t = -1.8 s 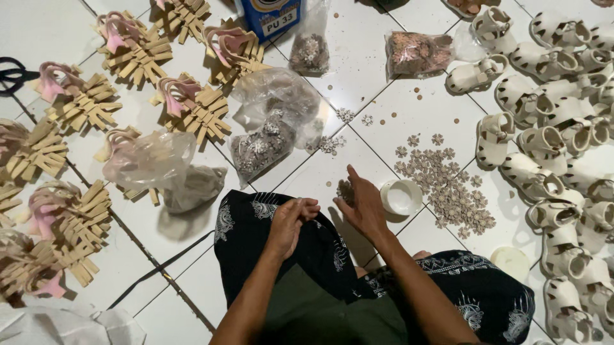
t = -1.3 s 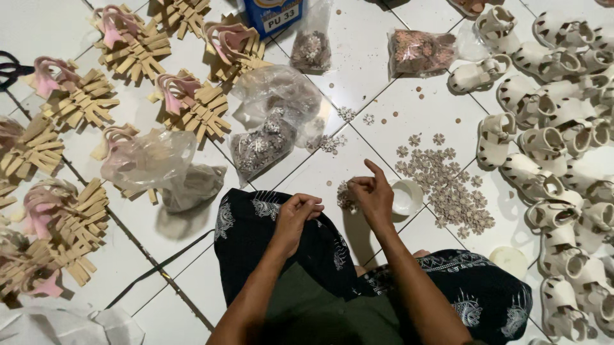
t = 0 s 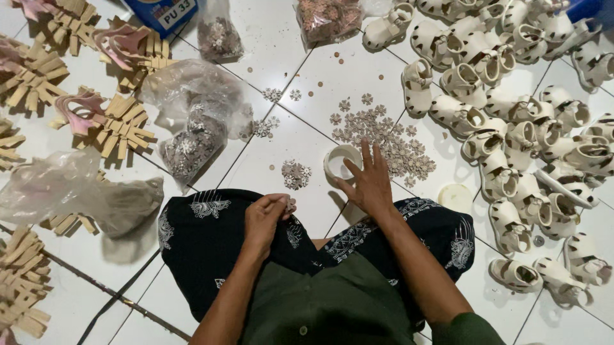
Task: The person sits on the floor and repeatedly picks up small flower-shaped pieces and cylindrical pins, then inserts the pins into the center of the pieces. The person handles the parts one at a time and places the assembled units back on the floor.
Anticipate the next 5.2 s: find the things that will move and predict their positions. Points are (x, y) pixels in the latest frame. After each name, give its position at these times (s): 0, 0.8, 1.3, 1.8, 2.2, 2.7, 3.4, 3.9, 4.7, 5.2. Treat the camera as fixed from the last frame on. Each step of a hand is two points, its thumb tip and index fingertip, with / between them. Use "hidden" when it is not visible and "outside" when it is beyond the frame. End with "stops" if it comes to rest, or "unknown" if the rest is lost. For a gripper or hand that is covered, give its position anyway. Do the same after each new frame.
small flower-shaped piece: (289, 204) (285, 204) (295, 198) (294, 196) (296, 195) (298, 198) (263, 204) (258, 208) (298, 202) (302, 202)
left hand: (284, 200)/(288, 197) (278, 204)/(282, 201) (285, 197)/(291, 195) (291, 196)/(294, 194) (292, 197)/(297, 193) (293, 200)/(298, 197) (254, 204)/(262, 202) (248, 210)/(256, 206) (290, 202)/(297, 199) (291, 203)/(300, 201)
right hand: (336, 180)/(346, 161) (334, 184)/(344, 179) (336, 193)/(334, 182) (306, 211)/(296, 195) (305, 213)/(297, 195) (306, 215)/(298, 199) (289, 178)/(291, 158) (279, 175)/(271, 164) (309, 205)/(316, 185) (319, 194)/(323, 176)

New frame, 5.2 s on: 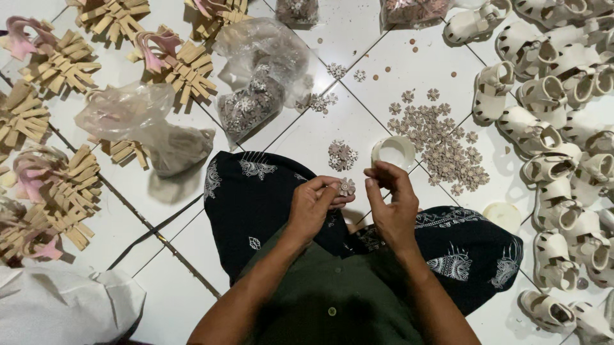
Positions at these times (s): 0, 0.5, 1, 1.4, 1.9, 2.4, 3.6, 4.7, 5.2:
small flower-shaped piece: (346, 187) (347, 192) (348, 192) (341, 194) (346, 196) (345, 197) (452, 156) hidden hidden
small flower-shaped piece: hidden hidden hidden hidden hidden hidden hidden (339, 151) (345, 166)
left hand: (335, 185)/(343, 185) (341, 190)/(347, 191) (342, 189)/(347, 192) (324, 180)/(343, 192) (345, 196)/(347, 197) (330, 184)/(346, 197) (337, 198)/(340, 194) (317, 182)/(321, 181) (342, 178)/(341, 165)
right hand: (368, 182)/(376, 164) (356, 187)/(365, 167) (359, 187)/(365, 167) (351, 192)/(358, 171) (355, 195)/(364, 173) (351, 199)/(362, 174) (451, 150)/(466, 141) (341, 156)/(343, 140) (355, 172)/(358, 153)

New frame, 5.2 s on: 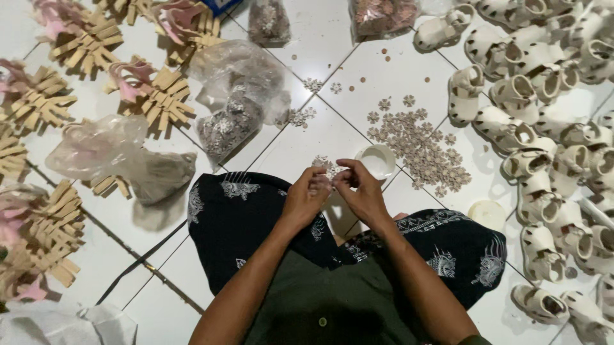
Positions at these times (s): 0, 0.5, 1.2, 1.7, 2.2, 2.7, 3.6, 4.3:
small flower-shaped piece: (329, 176) (318, 196) (322, 190) (326, 188) (330, 191) (329, 193) (330, 195) (310, 200)
left hand: (327, 188)/(325, 175) (312, 190)/(316, 190) (315, 191)/(320, 188) (323, 193)/(327, 188) (326, 196)/(331, 191) (323, 195)/(328, 192) (325, 198)/(330, 193) (301, 201)/(309, 197)
right hand: (339, 182)/(341, 163) (355, 184)/(369, 168) (365, 182)/(375, 182) (337, 209)/(331, 192) (339, 211)/(333, 192) (356, 208)/(354, 196) (338, 217)/(332, 197) (316, 137)/(323, 119)

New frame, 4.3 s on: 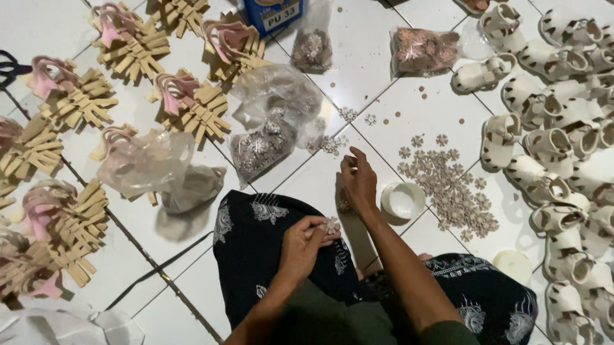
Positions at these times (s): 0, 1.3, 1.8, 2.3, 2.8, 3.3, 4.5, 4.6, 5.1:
clear plastic bag of small round pieces: (161, 172) (161, 172) (161, 172) (161, 172) (161, 172) (161, 172) (161, 172) (161, 172) (137, 166)
small flower-shaped piece: (332, 226) (341, 224) (343, 226) (330, 224) (324, 223) (319, 214) (327, 179) stops
left hand: (323, 226)/(331, 223) (328, 221)/(334, 218) (332, 222)/(338, 219) (321, 221)/(327, 218) (316, 221)/(322, 219) (310, 216)/(316, 214) (312, 173)/(309, 189) (291, 176)/(283, 186) (167, 174)/(175, 177)
right hand: (343, 163)/(351, 146) (373, 221)/(389, 199) (382, 204)/(392, 187) (365, 198)/(370, 180) (361, 171)/(370, 154) (352, 180)/(358, 162) (413, 217)/(427, 200) (408, 215)/(421, 197) (390, 212)/(411, 186)

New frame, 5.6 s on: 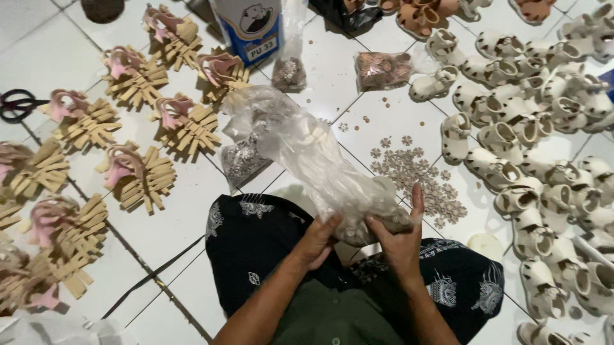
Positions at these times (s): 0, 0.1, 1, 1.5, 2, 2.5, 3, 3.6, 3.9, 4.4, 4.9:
clear plastic bag of small round pieces: (334, 184) (349, 198) (355, 189) (367, 182) (376, 183) (374, 185) (393, 204) (333, 223) (330, 230) (333, 242) (333, 241)
left hand: (338, 210)/(346, 202) (353, 219)/(360, 210) (368, 217)/(382, 207) (337, 196)/(337, 197) (334, 170)/(334, 168) (326, 179)/(327, 167) (311, 165)/(323, 188) (313, 211)/(311, 208) (316, 199)/(313, 203) (287, 154)/(280, 152) (343, 259)/(351, 250)
right hand: (368, 220)/(417, 183) (376, 220)/(427, 185) (392, 218)/(423, 169) (413, 208)/(436, 152) (421, 208)/(435, 146) (421, 209)/(436, 149) (422, 248)/(478, 210) (359, 236)/(377, 199) (336, 223)/(360, 183) (351, 243)/(378, 203) (355, 241)/(376, 208)

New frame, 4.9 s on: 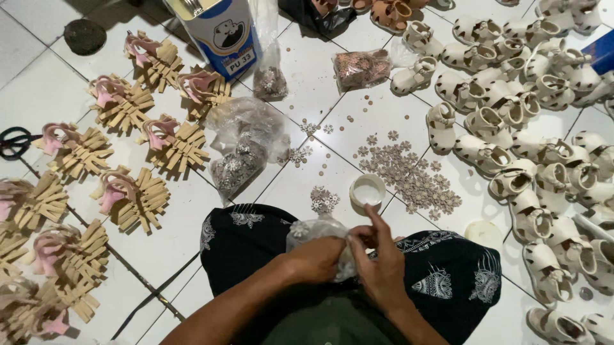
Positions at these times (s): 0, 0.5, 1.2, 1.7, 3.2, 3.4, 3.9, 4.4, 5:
clear plastic bag of small round pieces: (321, 243) (338, 255) (321, 264) (319, 260) (313, 263) (307, 266) (269, 260) (160, 166) (194, 191)
left hand: (339, 259)/(347, 250) (351, 294)/(367, 282) (345, 280)/(360, 261) (341, 274)/(357, 255) (326, 173)/(326, 162) (323, 183)/(318, 181) (249, 244)/(256, 237) (140, 185)/(135, 179) (250, 201)/(250, 196)
right hand: (347, 241)/(364, 206) (306, 290)/(311, 256) (281, 316)/(280, 291) (295, 305)/(296, 266) (361, 261)/(372, 226) (362, 263)/(372, 227) (355, 236)/(367, 206) (343, 225)/(349, 199) (320, 217)/(322, 192)

